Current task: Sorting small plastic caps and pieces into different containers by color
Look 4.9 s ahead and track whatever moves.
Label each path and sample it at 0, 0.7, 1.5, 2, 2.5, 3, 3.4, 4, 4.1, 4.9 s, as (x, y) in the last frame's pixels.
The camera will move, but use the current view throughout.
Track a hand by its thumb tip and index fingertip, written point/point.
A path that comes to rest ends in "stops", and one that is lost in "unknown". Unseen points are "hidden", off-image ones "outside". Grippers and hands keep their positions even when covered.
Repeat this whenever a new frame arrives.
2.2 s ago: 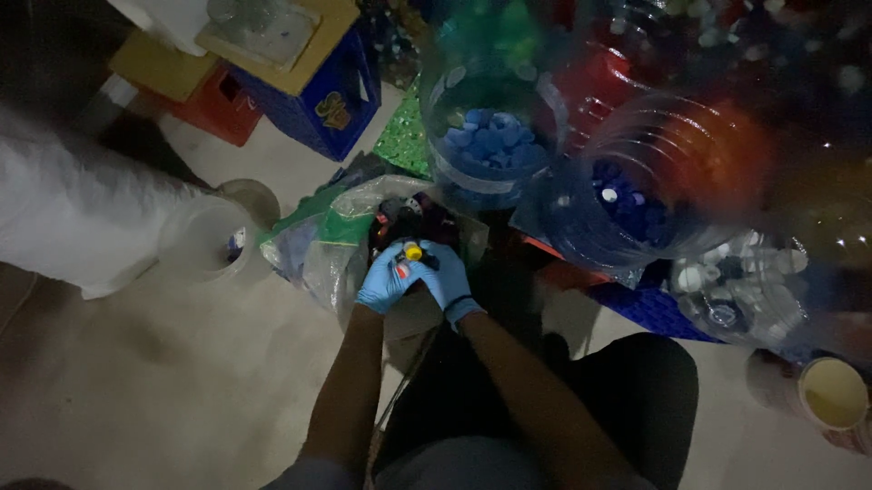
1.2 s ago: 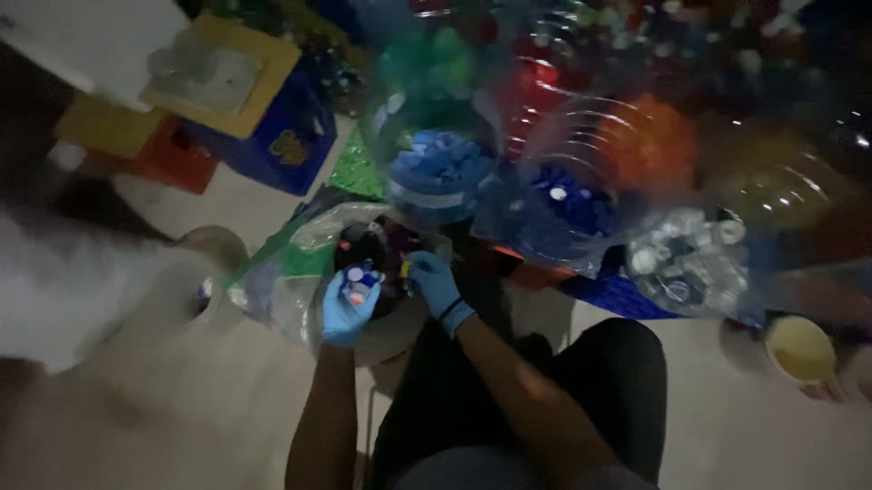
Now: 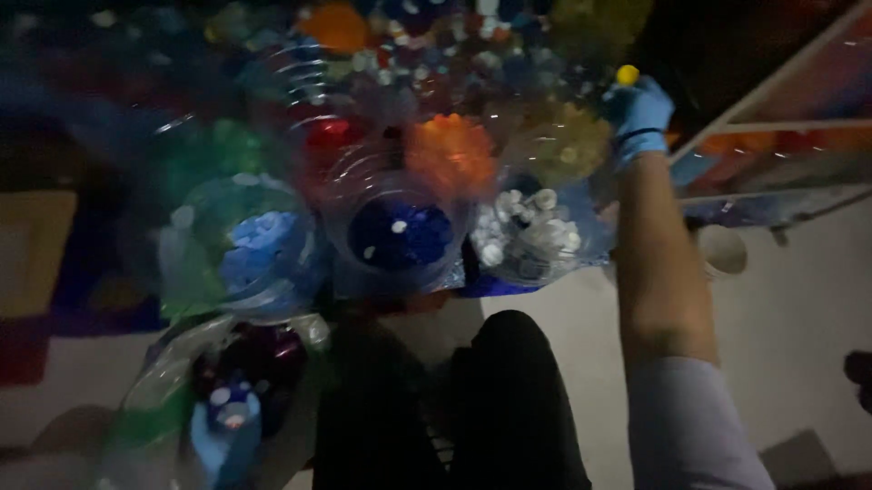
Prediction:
handful of mostly blue caps: (230, 404) (232, 384) (244, 377) (242, 384) (232, 397) (234, 392) (241, 380) (236, 388) (231, 391) (250, 375)
dark blue bottle cap: hidden hidden (254, 366) (249, 373) (261, 340) (384, 208) hidden hidden hidden hidden
white plastic cap: (233, 416) (237, 397) (249, 390) (249, 394) (238, 406) (240, 401) (250, 389) (241, 399) (234, 403) (252, 386)
orange bottle cap: hidden hidden hidden hidden hidden (224, 368) (236, 356) stops
left hand: (200, 403)/(219, 384) (200, 382)/(217, 363) (232, 371)/(232, 370) (228, 374)/(230, 372) (221, 381)/(225, 367) (222, 382)/(230, 365) (231, 369)/(238, 352) (223, 373)/(213, 381) (215, 370)/(210, 376) (233, 362)/(235, 362)
right hand: (630, 89)/(630, 75) (322, 308)/(306, 287) (235, 373)/(240, 360) (233, 376)/(237, 365) (261, 346)/(265, 327) (379, 202)/(377, 191) (360, 214)/(358, 189) (227, 387)/(205, 372) (221, 386)/(206, 363) (338, 245)/(353, 218)

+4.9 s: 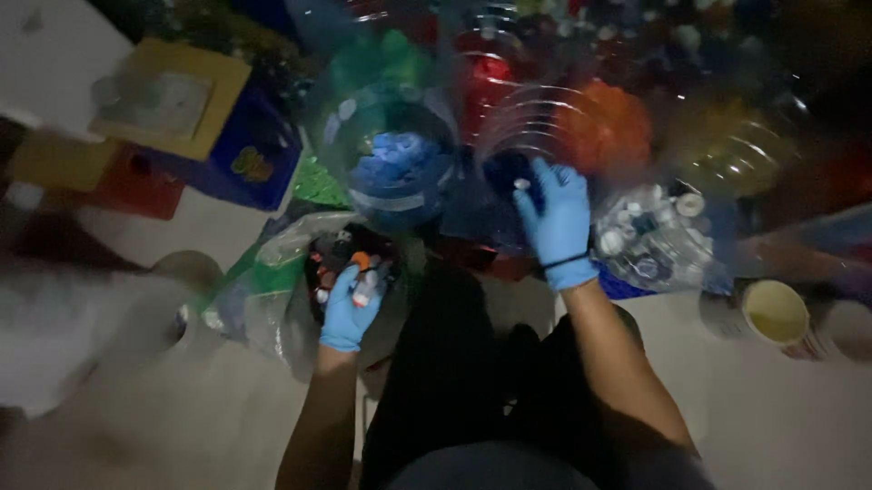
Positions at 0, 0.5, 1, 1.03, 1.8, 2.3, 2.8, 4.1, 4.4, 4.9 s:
handful of mostly blue caps: (364, 283) (358, 282) (357, 285) (357, 283) (341, 274) (340, 284) (343, 288) (339, 287) (353, 284) (358, 275)
white plastic cap: (362, 293) (358, 292) (357, 293) (357, 292) (356, 290) (356, 270) (359, 271) hidden hidden hidden
orange bottle cap: (360, 260) (354, 255) (354, 260) (352, 259) (331, 259) (346, 272) (349, 286) (345, 289) (361, 286) (372, 276)
left hand: (353, 267)/(355, 267) (352, 263)/(351, 261) (354, 263)/(354, 267) (352, 264)/(351, 267) (331, 264)/(339, 258) (334, 271)/(331, 268) (336, 271)/(343, 264) (322, 277)/(338, 268) (338, 270)/(357, 265) (338, 263)/(367, 247)
right hand: (504, 191)/(527, 170) (365, 282)/(363, 265) (367, 288)/(364, 276) (368, 289)/(363, 276) (351, 299)/(350, 277) (356, 281)/(353, 255) (360, 279)/(358, 251) (869, 237)/(836, 207) outside (539, 221)/(531, 200)

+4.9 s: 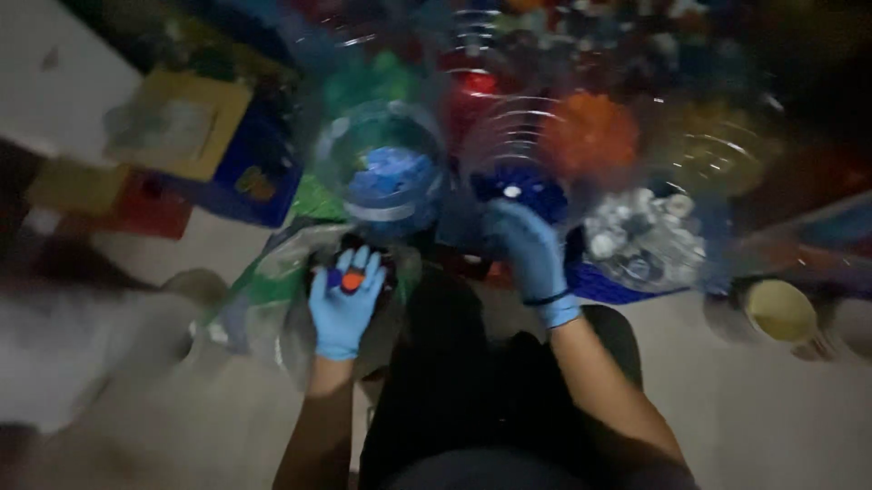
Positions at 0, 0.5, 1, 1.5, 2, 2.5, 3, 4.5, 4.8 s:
handful of mostly blue caps: (338, 279) (332, 284) (330, 277) (330, 275) (323, 284) (330, 287) (342, 277) (331, 280) (318, 281)
orange bottle cap: (352, 280) (344, 287) (343, 279) (342, 276) (420, 208) hidden hidden hidden hidden
left hand: (318, 268)/(347, 253) (318, 268)/(337, 256) (314, 264)/(337, 250) (317, 261)/(332, 254) (302, 271)/(326, 265) (315, 271)/(335, 268) (323, 264)/(345, 259) (337, 270)/(337, 272) (328, 271)/(324, 267)
right hand: (501, 221)/(494, 201) (346, 292)/(335, 270) (352, 268)/(339, 260) (344, 284)/(334, 262) (422, 221)/(427, 208) (647, 61)/(660, 45) (634, 59)/(640, 41) (363, 281)/(359, 272) (365, 274)/(364, 267)

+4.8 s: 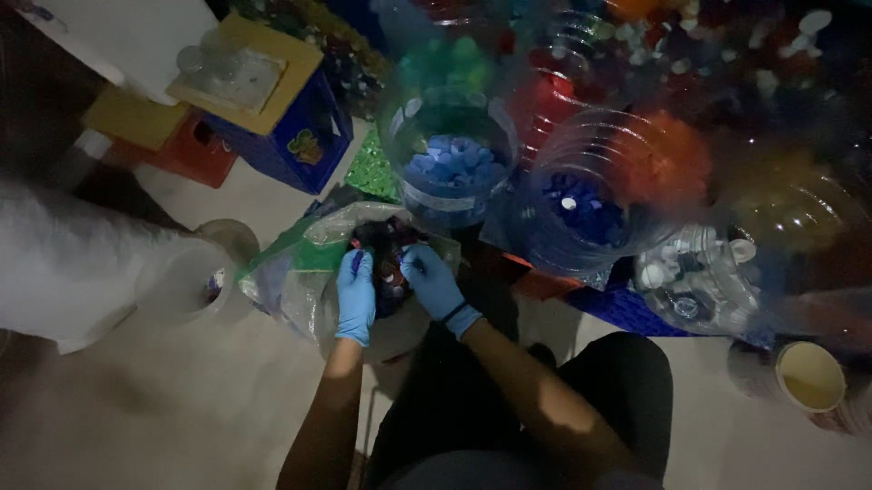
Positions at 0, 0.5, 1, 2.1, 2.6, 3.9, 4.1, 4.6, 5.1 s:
handful of mostly blue caps: (358, 263) (400, 264) (451, 248) hidden hidden hidden hidden hidden hidden
light green cap: hidden hidden hidden hidden hidden (378, 285) (378, 279) (382, 274) (388, 268)
left hand: (370, 254)/(365, 249) (410, 262)/(400, 237) (437, 290)/(413, 239) (370, 306)/(364, 284) (359, 286)/(343, 276) (373, 264)/(365, 260) (369, 260)/(362, 260) (361, 257)/(361, 255) (360, 257)/(354, 260)
right hand: (407, 264)/(408, 257) (407, 266)/(406, 259) (450, 249)/(461, 251) (553, 217)/(553, 199) (447, 255)/(446, 240) (421, 268)/(419, 254) (405, 275)/(405, 262) (373, 277)/(379, 253) (388, 271)/(388, 256)

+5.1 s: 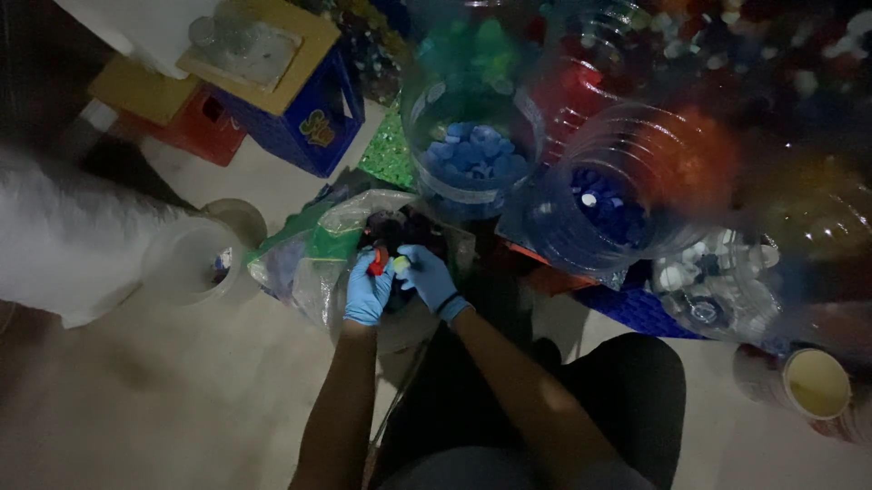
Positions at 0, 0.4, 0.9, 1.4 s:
red-orange plastic pieces: (377, 263) (386, 274) (400, 284) (396, 275)
left hand: (372, 249)/(366, 252) (383, 259)/(375, 258) (400, 268)/(395, 260) (393, 255)/(392, 255)

